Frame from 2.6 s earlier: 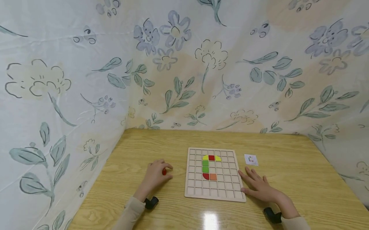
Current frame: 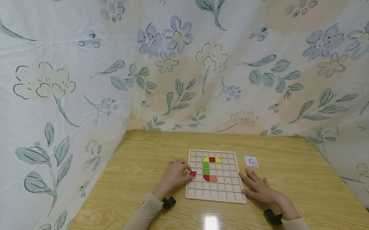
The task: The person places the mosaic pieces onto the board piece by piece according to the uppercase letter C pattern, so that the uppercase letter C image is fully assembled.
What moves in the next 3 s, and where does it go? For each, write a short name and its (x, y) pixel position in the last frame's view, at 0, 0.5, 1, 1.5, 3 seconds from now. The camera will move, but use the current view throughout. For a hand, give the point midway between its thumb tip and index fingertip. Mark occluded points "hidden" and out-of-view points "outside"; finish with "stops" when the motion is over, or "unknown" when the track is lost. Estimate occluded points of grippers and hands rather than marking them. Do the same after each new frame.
red quarter-circle mosaic piece: (193, 173) (203, 175) (213, 175) (219, 176) (222, 179)
left hand: (193, 176) (204, 177) (214, 177) (220, 178) (221, 181)

